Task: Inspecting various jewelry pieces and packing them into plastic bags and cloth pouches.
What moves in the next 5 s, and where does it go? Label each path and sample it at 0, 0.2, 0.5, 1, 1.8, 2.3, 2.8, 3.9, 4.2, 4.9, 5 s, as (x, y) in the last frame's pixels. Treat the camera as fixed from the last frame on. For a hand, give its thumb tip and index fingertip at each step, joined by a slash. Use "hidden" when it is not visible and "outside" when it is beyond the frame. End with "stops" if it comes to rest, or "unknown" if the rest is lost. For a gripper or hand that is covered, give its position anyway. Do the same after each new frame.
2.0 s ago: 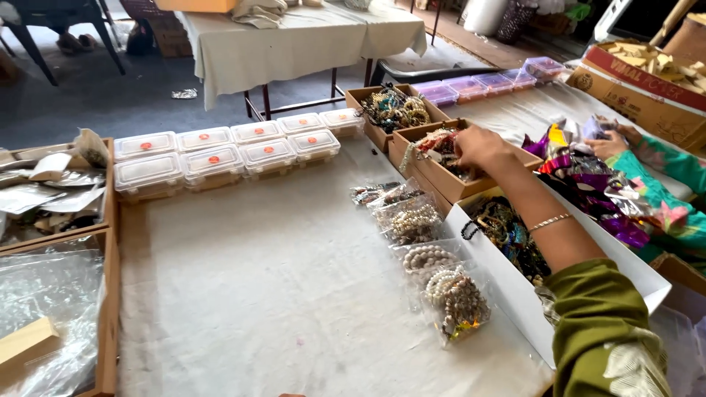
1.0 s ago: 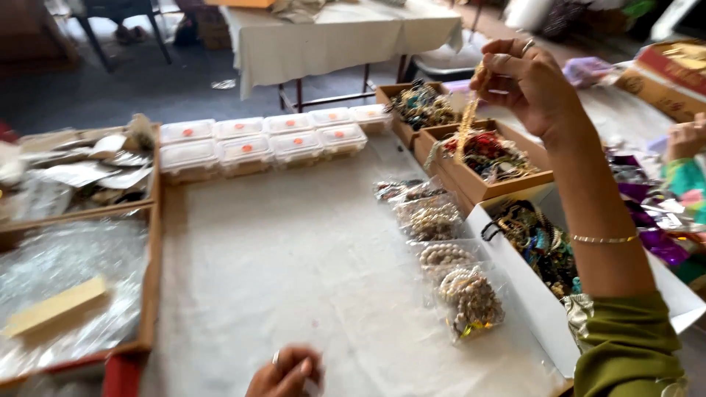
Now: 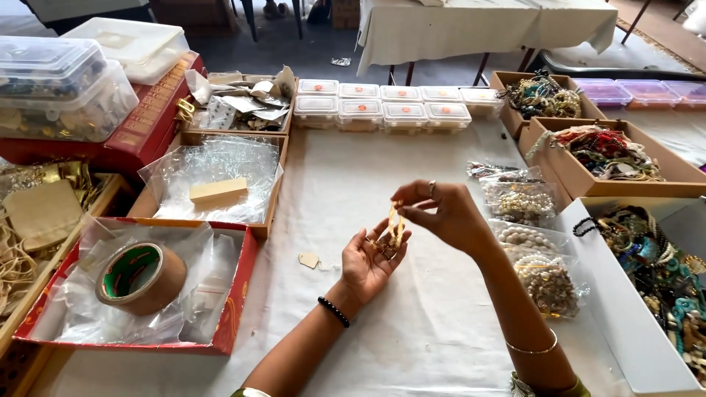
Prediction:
golden bead necklace: (394, 229) (381, 250) (383, 252) (387, 255) (383, 256) (381, 257) (376, 255) (390, 271) (385, 266) (377, 256) (379, 257)
small beige paper tag: (309, 260) (309, 260) (309, 260) (345, 253) (409, 241) (438, 227) (438, 230) (413, 246) (405, 251) (421, 256) (424, 256)
left hand: (363, 229)/(390, 222) (365, 232)/(393, 223) (368, 235)/(387, 227) (370, 232)/(393, 222) (400, 244)/(407, 245) (384, 235)/(388, 241) (373, 233)/(377, 239) (376, 232)/(413, 230) (368, 228)/(403, 225) (352, 226)/(381, 218) (352, 227)/(382, 218)
right hand: (402, 209)/(396, 196) (394, 223)/(388, 210) (354, 249)/(348, 243) (307, 273)/(307, 263) (415, 237)/(411, 231) (442, 225)/(437, 221) (442, 227)/(440, 223) (414, 247)/(415, 234) (420, 255)/(413, 253) (398, 268)/(394, 245) (393, 272)/(388, 249)

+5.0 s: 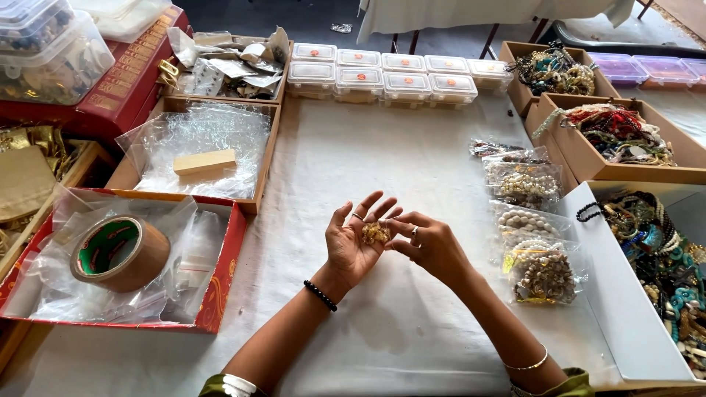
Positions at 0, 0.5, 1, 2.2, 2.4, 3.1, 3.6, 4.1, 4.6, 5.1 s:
golden bead necklace: (375, 233) (410, 217) (405, 213) (386, 250) (386, 249) (387, 251) (387, 255) (388, 256) (383, 245) (394, 223)
small beige paper tag: (420, 233) (433, 237) (430, 237) (428, 208) (427, 207) hidden hidden hidden hidden hidden
left hand: (347, 201)/(379, 193) (403, 240)/(408, 227) (387, 220)/(391, 216) (381, 218)/(383, 224) (377, 215)/(376, 224) (364, 215)/(367, 212) (396, 231)/(400, 216) (398, 236)/(401, 218) (381, 207)/(387, 202) (336, 154)/(342, 148)
right hand: (389, 248)/(384, 225) (427, 207)/(418, 203) (432, 203)/(422, 198) (397, 237)/(395, 230) (396, 241)/(392, 235) (400, 234)/(403, 227) (408, 221)/(406, 213) (400, 230)/(397, 218) (387, 241)/(391, 200) (401, 224)/(397, 215)

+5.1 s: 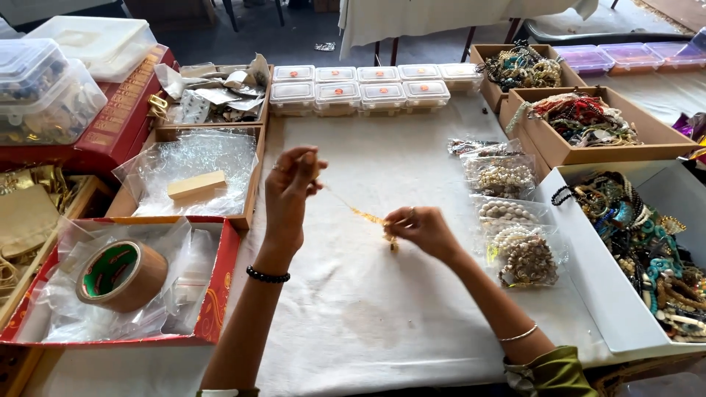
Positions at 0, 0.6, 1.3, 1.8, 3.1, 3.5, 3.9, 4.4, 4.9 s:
golden bead necklace: (382, 225) (364, 222) (372, 238) (402, 225) hidden hidden hidden hidden hidden
small beige paper tag: hidden (358, 246) (367, 228) hidden hidden hidden hidden hidden hidden
small clear zip bag: hidden hidden hidden hidden hidden hidden (251, 242) (352, 232) (349, 219)
left hand: (319, 164)/(325, 158) (343, 219)/(368, 212) (343, 213)/(364, 222) (310, 207)/(316, 218) (365, 237)/(359, 237) (365, 238)/(360, 236) (363, 233)/(361, 239) (321, 209)/(317, 209) (356, 236)/(354, 233)
right hand: (390, 227)/(386, 219) (375, 202)/(371, 191) (385, 212)/(370, 206) (397, 202)/(383, 200) (192, 301)/(205, 270) (196, 277)/(211, 264) (280, 211)/(281, 215) (374, 215)/(377, 218) (373, 219)/(376, 225)

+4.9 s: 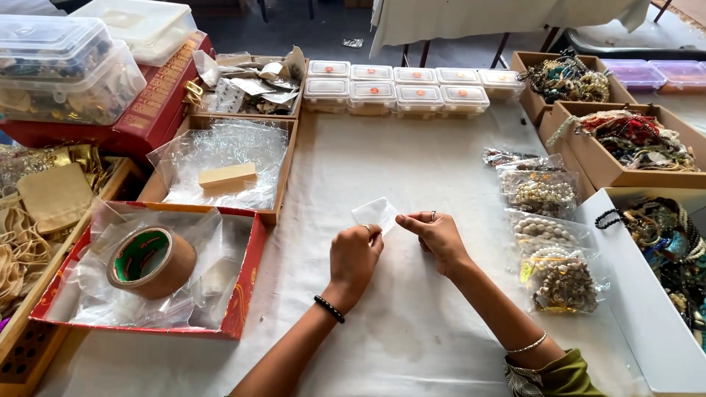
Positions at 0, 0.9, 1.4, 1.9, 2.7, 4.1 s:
small clear zip bag: (375, 216) (390, 230) (405, 227) (391, 220) (399, 235) (414, 245)
left hand: (381, 235)/(378, 231) (392, 240)/(384, 241) (397, 237)/(386, 241) (411, 254)/(404, 256) (408, 256)/(396, 211) (426, 265)/(412, 225)
right hand: (399, 218)/(402, 225) (392, 237)/(393, 235) (399, 229)/(399, 228) (404, 218)/(407, 232) (409, 221)/(404, 229) (458, 197)/(449, 186)

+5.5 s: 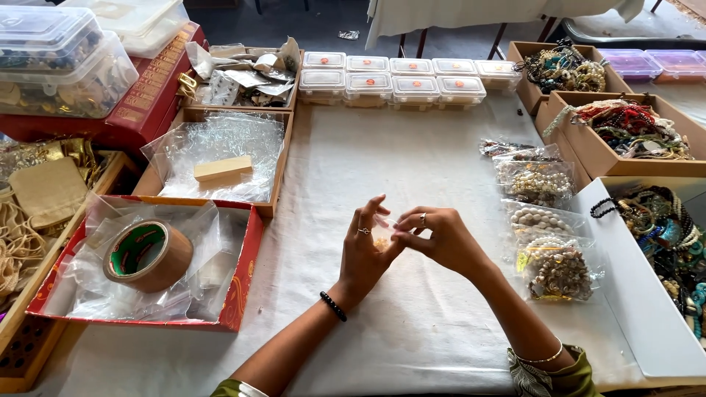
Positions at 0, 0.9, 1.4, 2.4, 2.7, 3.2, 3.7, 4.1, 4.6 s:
golden bead necklace: (382, 241) (396, 227) (400, 220) (405, 235) (403, 239) (403, 241) (402, 243) (403, 249) (398, 240)
small beige paper tag: hidden (393, 225) (396, 217) (400, 229) (401, 233) (401, 234) (399, 238) (402, 245) (395, 237)
small clear zip bag: (382, 235) (389, 206) (400, 201) (401, 214) (399, 222) (401, 233) (397, 234) (400, 242) (395, 233)
left hand: (410, 238)/(381, 194) (380, 217)/(390, 210) (381, 217)/(391, 214) (396, 228)/(401, 224) (391, 226)/(399, 220) (383, 226)/(394, 217) (368, 209)/(394, 218) (389, 231)/(396, 226) (386, 225)/(392, 221)
right hand: (398, 236)/(396, 229) (412, 226)/(410, 218) (416, 214)/(416, 212) (410, 225)/(410, 221) (408, 227)/(406, 221) (414, 223)/(405, 215) (413, 223)/(400, 217) (408, 228)/(401, 224) (411, 221)/(398, 209)

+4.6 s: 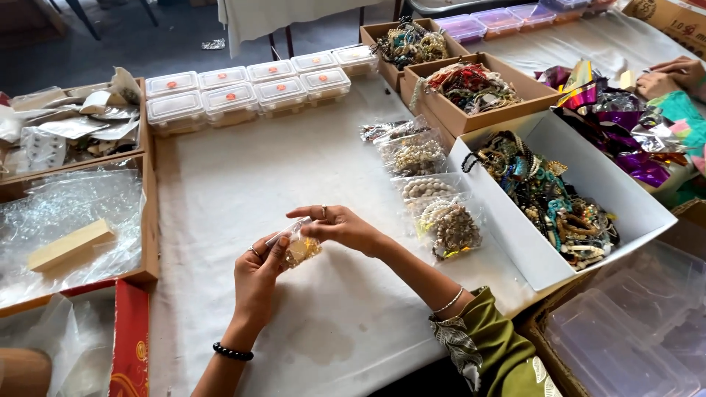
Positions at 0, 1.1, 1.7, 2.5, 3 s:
golden bead necklace: (301, 250) (299, 250) (287, 243) (290, 212) (296, 215)
small clear zip bag: (296, 244) (295, 246) (283, 241) (288, 212) (295, 215)
left hand: (282, 240)/(291, 232) (269, 242)/(285, 227) (275, 246)/(270, 223) outside outside
right hand: (307, 227)/(291, 219) (314, 232)/(298, 228) (297, 246)/(279, 232) (299, 205)/(297, 200) (306, 207)/(303, 203)

